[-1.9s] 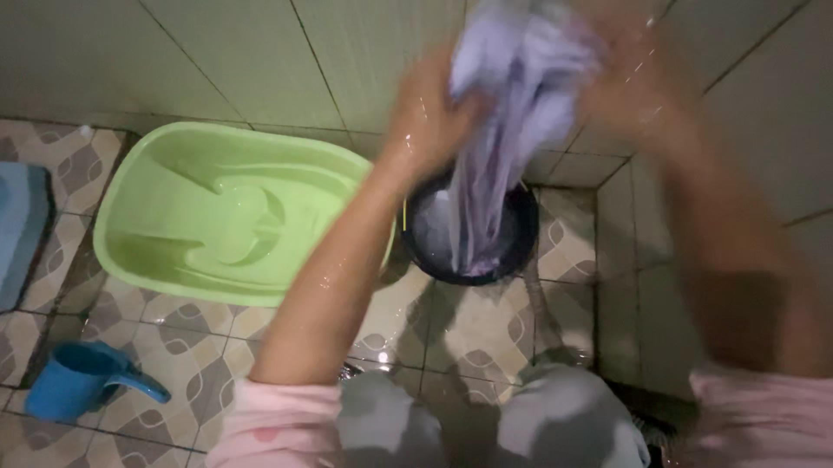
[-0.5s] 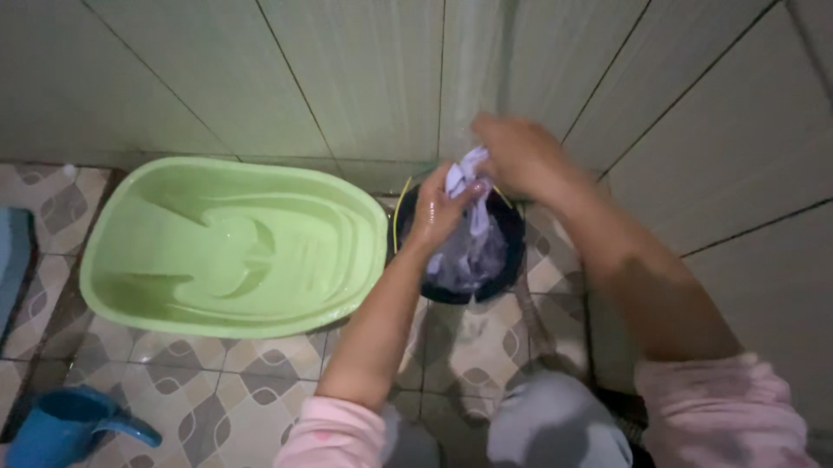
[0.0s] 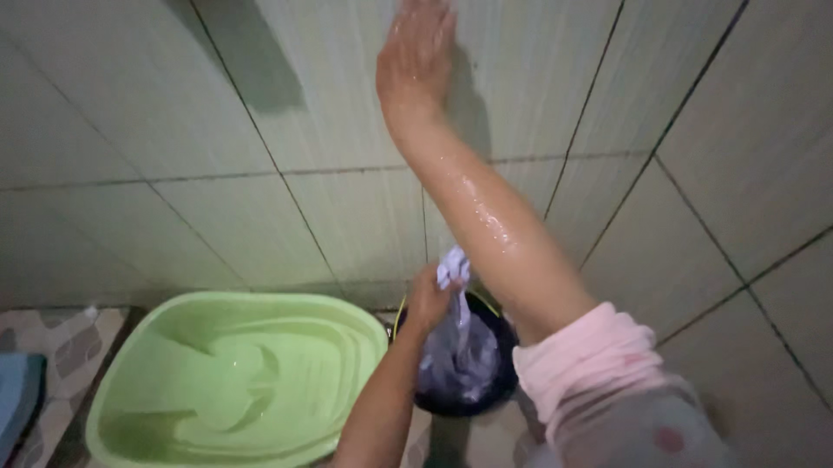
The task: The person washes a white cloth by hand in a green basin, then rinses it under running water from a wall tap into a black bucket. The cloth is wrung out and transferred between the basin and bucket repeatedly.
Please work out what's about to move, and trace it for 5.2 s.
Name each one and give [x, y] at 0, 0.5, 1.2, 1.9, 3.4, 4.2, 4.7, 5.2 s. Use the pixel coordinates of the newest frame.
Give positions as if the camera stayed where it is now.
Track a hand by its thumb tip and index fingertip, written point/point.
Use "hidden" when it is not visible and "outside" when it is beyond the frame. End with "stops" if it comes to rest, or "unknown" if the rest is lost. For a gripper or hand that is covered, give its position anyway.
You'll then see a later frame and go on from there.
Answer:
white cloth garment: [457, 312] [466, 313] [427, 279] [474, 355] [483, 359] [506, 328] [514, 374] [533, 368]
left hand: [463, 277]/[455, 267] [469, 288]/[461, 274] [386, 241]/[376, 238] [460, 394]/[455, 358] [456, 321]/[478, 319] [468, 320]/[488, 309] [544, 414]/[547, 398] [484, 327]/[516, 320]

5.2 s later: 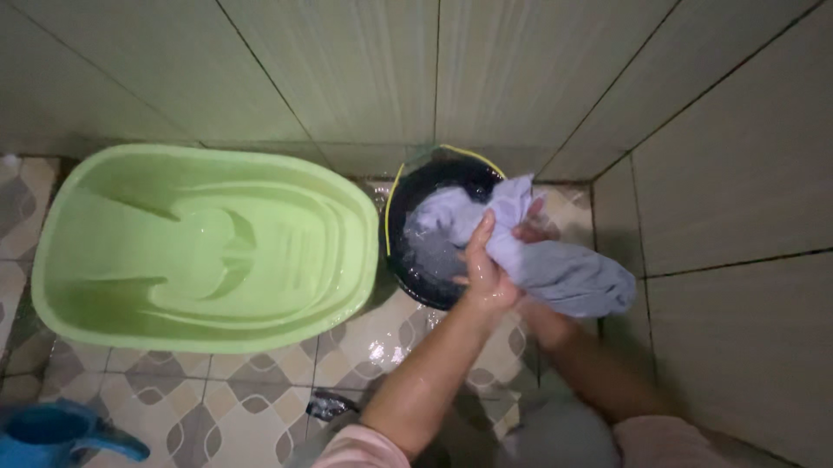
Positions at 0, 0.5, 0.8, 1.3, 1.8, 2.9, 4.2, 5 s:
white cloth garment: [540, 257] [550, 273] [527, 301] [266, 210] [294, 262] stops
white shirt with dark label: [440, 214] [440, 214] [440, 214] [440, 214] [432, 228] [453, 231] [524, 247] [521, 235]
left hand: [492, 216]/[533, 208] [554, 247]/[559, 247] [507, 231]/[510, 224] [299, 206]/[269, 199] [385, 222]/[379, 234] [421, 240]/[415, 227] [491, 264]/[477, 265] [462, 239]/[465, 231]
right hand: [494, 224]/[483, 232] [500, 206]/[513, 209] [480, 211]/[482, 206] [316, 260]/[317, 210] [424, 220]/[427, 210] [489, 234]/[489, 231] [562, 224]/[564, 200] [564, 223]/[554, 211]

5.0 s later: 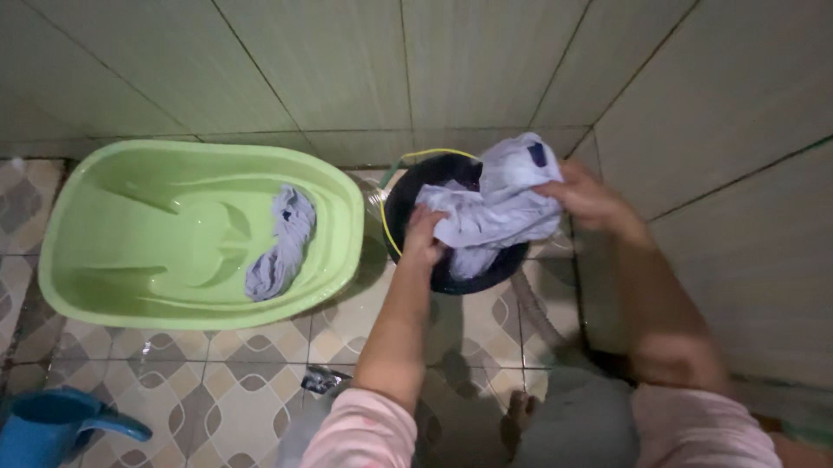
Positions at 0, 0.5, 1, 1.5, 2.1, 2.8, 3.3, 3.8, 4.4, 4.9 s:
white shirt with dark label: [497, 208] [486, 151] [507, 96] [445, 212] [458, 232] [459, 196] [460, 131] [456, 239] [452, 213] [484, 131]
left hand: [443, 217]/[445, 209] [456, 122]/[453, 98] unknown
right hand: [536, 191]/[525, 180] [507, 139]/[491, 115] [526, 38]/outside [470, 237]/[471, 229] [488, 231]/[492, 228] unknown

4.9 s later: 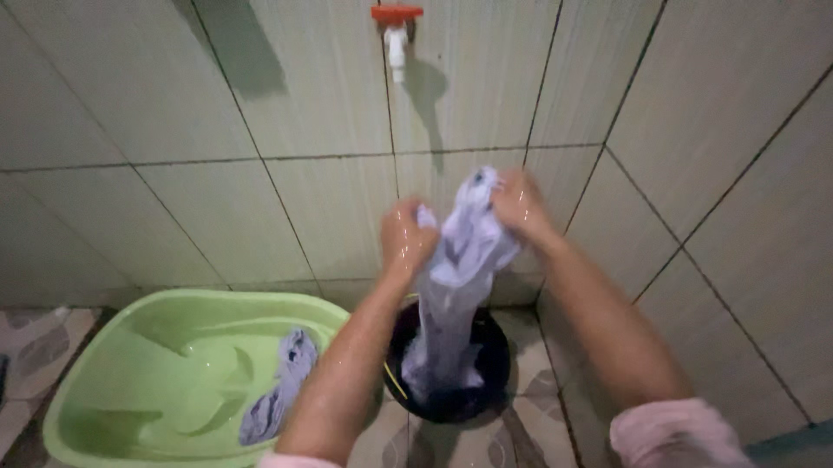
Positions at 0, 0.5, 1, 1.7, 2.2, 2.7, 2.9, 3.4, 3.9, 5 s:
white shirt with dark label: [458, 273] [442, 161] [457, 372] [467, 379] [458, 332] [445, 252] [450, 249] [439, 308] [458, 377] [463, 386]
left hand: [424, 218]/[425, 210] [367, 72]/[372, 48] [460, 411]/[452, 401] [460, 419]/[453, 416] [416, 271]/[412, 270] [469, 165]/[431, 116] [451, 194]/[427, 169] [352, 316]/[372, 330] [426, 384]/[424, 368] [424, 346]/[417, 370]
right hand: [496, 192]/[497, 187] [489, 11]/outside [463, 396]/[461, 382] [467, 400]/[466, 395] [488, 239]/[495, 236] [522, 206]/[523, 137] [442, 320]/[465, 293] [481, 258]/[486, 251] [475, 350]/[469, 324] [465, 352]/[462, 347]

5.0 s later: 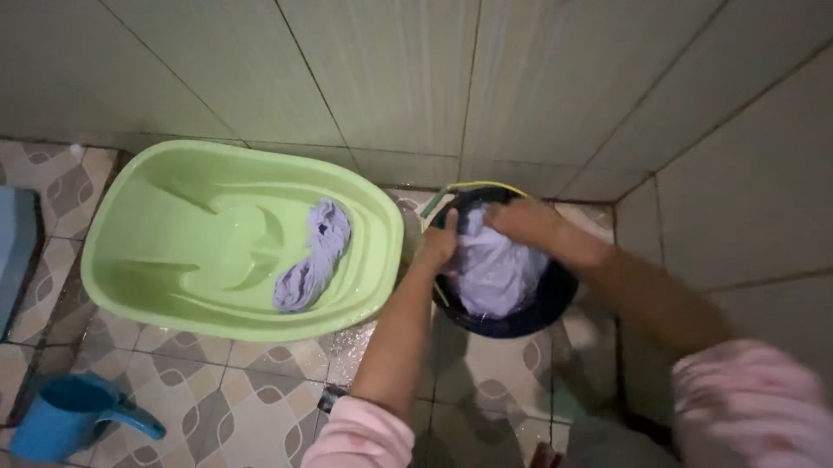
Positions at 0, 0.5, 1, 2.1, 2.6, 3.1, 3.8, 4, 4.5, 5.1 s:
white shirt with dark label: [495, 263] [486, 261] [477, 212] [525, 249] [526, 216] [507, 292] [497, 233] [506, 260] [517, 296] [346, 263]
left hand: [455, 215]/[443, 237] [457, 212]/[487, 196] [449, 149]/[476, 149] [517, 258]/[531, 261] [487, 197]/[532, 170] [531, 260]/[528, 260] [460, 196]/[540, 203] [464, 213]/[553, 233] [520, 243]/[514, 233] [377, 240]/[361, 238]
right hand: [504, 228]/[501, 223] [521, 267]/[523, 246] [554, 283]/[537, 182] [535, 217]/[521, 204] [519, 228]/[516, 220] [485, 206]/[496, 197] [523, 211]/[505, 180] [548, 204]/[528, 179] [467, 214]/[461, 198] [391, 204]/[403, 189]

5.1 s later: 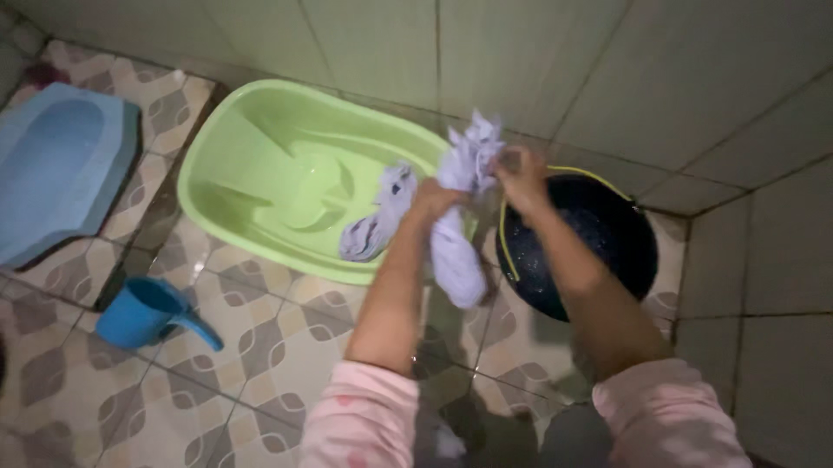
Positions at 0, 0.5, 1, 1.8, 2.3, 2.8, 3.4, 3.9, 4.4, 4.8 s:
white shirt with dark label: [461, 208] [393, 186] [429, 203] [429, 203] [429, 203] [414, 206] [406, 218] [410, 213] [410, 213] [413, 204]
black bucket with yellow handle: [578, 244] [578, 244] [619, 248] [633, 279] [604, 231] [578, 234] [584, 234] [609, 202] [629, 225] [590, 223]
left hand: [469, 203]/[451, 199] [411, 232]/[375, 199] [546, 219]/[530, 235] [535, 268]/[526, 304] [534, 262]/[519, 236] [423, 247]/[402, 217] [416, 256]/[376, 234] [543, 157]/[531, 154] [544, 200]/[538, 191] [424, 234]/[415, 226]
right hand: [492, 172]/[508, 160] [427, 273]/[437, 245] [549, 281]/[555, 256] [565, 246]/[568, 247] [566, 273]/[568, 275] [505, 287]/[504, 290] [536, 273]/[535, 269] [665, 189]/[661, 199] [630, 236]/[641, 214] [547, 281]/[541, 270]

